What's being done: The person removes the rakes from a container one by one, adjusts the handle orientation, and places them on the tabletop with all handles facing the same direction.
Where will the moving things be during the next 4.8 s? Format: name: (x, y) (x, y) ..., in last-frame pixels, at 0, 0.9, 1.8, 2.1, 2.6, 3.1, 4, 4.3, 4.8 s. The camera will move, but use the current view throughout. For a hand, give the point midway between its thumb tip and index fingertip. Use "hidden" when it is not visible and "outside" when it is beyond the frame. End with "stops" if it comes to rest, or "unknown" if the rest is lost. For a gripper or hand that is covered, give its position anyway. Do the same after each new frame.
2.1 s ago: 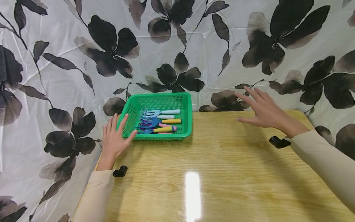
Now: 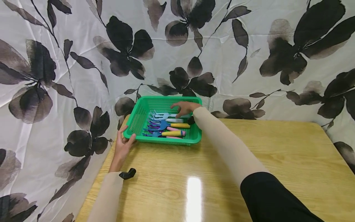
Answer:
light blue hand rake: (170, 116) (171, 118) (179, 106) (197, 104) (239, 111) (277, 127) (292, 136) stops
right hand: (177, 113) (178, 119) (186, 108) (205, 107) (247, 115) (284, 132) (297, 140) stops

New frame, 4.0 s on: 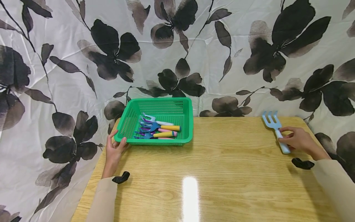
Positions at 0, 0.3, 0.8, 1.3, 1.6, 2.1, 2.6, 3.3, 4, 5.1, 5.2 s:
blue rake with yellow handle: (160, 126) (160, 126) (160, 126) (160, 126) (160, 126) (160, 126) (160, 126) (160, 126) (160, 127) (161, 120) (163, 117)
right hand: (283, 135) (283, 136) (283, 136) (277, 127) (262, 114) (225, 102) (189, 103) (165, 117) (168, 127) (169, 122) (171, 120)

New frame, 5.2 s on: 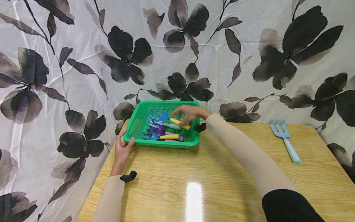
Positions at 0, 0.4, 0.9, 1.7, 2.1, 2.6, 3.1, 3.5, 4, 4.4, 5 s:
blue rake with yellow handle: (171, 120) (186, 113) (216, 115) (260, 131) (269, 135) (270, 140) stops
right hand: (179, 122) (194, 117) (224, 120) (268, 137) (275, 141) (275, 145) (276, 146) (276, 146) (273, 138) (257, 122) (224, 108)

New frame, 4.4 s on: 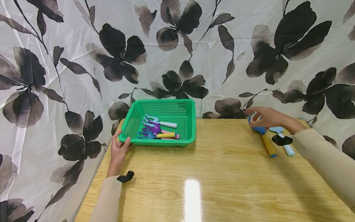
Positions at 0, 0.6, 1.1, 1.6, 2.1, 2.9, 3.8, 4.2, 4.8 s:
blue rake with yellow handle: (157, 136) (157, 136) (157, 136) (157, 136) (157, 136) (156, 136) (156, 132) (160, 123) (175, 115)
right hand: (251, 119) (219, 105) (189, 105) (168, 117) (160, 130) (163, 136) (165, 132) (168, 125) (183, 117)

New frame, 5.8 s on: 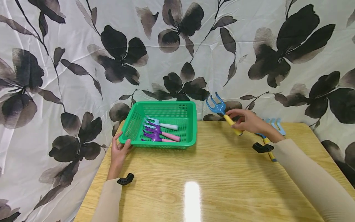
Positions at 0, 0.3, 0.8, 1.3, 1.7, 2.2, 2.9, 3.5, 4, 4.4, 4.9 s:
blue rake with yellow handle: (225, 115) (239, 122) (252, 132) (247, 136) stops
right hand: (233, 121) (246, 127) (258, 136) (253, 140) (252, 141) (253, 141) (253, 132) (228, 116) (199, 112) (180, 118) (165, 129)

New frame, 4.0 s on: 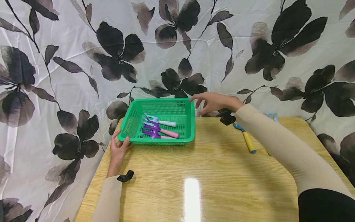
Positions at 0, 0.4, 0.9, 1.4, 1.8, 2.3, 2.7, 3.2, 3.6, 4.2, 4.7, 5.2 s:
purple rake with pink handle: (160, 137) (160, 137) (160, 137) (160, 137) (160, 137) (160, 138) (160, 138) (159, 136) (163, 123) (178, 111) (197, 108) (224, 108)
right hand: (197, 108) (178, 114) (164, 126) (165, 135) (167, 138) (169, 139) (169, 139) (168, 137) (172, 126) (186, 116) (206, 112) (233, 114)

